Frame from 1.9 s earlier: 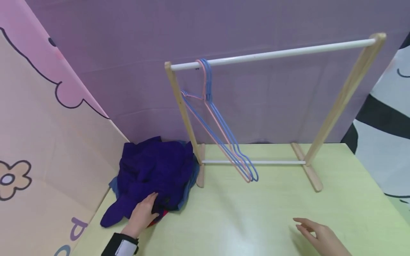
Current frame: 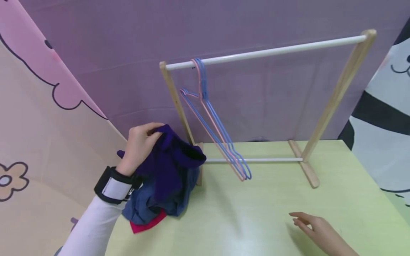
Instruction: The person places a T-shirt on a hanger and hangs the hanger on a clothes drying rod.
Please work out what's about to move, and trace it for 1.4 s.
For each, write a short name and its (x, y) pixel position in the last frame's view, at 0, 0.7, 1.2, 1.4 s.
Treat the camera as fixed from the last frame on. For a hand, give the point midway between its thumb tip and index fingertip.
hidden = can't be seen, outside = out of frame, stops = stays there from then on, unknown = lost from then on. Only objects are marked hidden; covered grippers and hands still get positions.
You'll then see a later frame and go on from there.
dark purple T-shirt: (167, 162) (205, 159) (231, 169) (235, 168)
left hand: (165, 128) (210, 108) (228, 118) (222, 129)
right hand: (291, 217) (264, 191) (288, 168) (299, 160)

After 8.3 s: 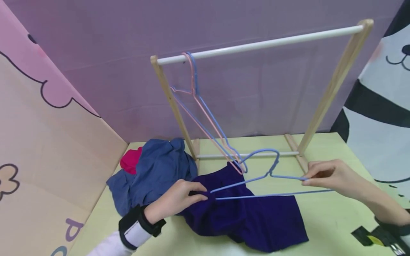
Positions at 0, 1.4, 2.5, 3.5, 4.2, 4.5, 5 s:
dark purple T-shirt: (237, 212) (240, 218) (239, 224) (230, 218) (228, 205) (229, 204) (232, 208)
blue wire hanger: (269, 178) (221, 192) (213, 197) (201, 189) (190, 179) (189, 178) (209, 179)
left hand: (208, 196) (217, 194) (209, 196) (196, 193) (186, 182) (185, 181) (205, 182)
right hand: (306, 183) (251, 200) (228, 205) (257, 210) (275, 192) (279, 191) (266, 192)

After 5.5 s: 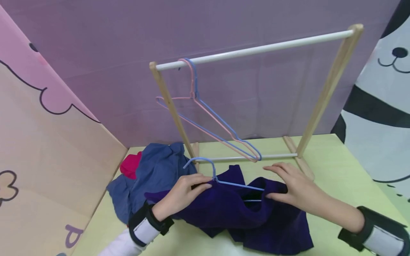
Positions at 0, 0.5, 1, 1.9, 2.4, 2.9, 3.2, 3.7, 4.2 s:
dark purple T-shirt: (232, 212) (236, 211) (250, 212) (278, 210) (291, 201) (304, 182) (303, 165) (306, 148) (314, 138)
blue wire hanger: (217, 181) (226, 180) (247, 176) (288, 175) (295, 156) (303, 130) (309, 112) (321, 83) (329, 69)
left hand: (213, 183) (222, 182) (220, 183) (217, 187) (210, 192) (206, 194) (202, 195) stops
right hand: (265, 185) (271, 197) (294, 195) (338, 202) (346, 186) (351, 160) (361, 144) (375, 117) (382, 102)

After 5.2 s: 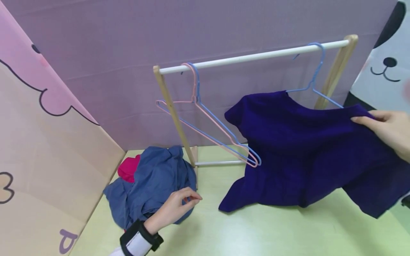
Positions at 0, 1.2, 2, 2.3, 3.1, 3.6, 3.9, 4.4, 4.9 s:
gray-blue T-shirt: (155, 183) (155, 183) (159, 183) (159, 182) (164, 182) (172, 177) (172, 176) (191, 172) (214, 174)
left hand: (201, 200) (169, 189) (149, 207) (145, 210) (151, 191) (167, 171) (179, 157) (192, 135) (221, 137)
right hand: (357, 116) (333, 138) (307, 187) (306, 192) (307, 196) (308, 197) (306, 197) (299, 195) (257, 183)

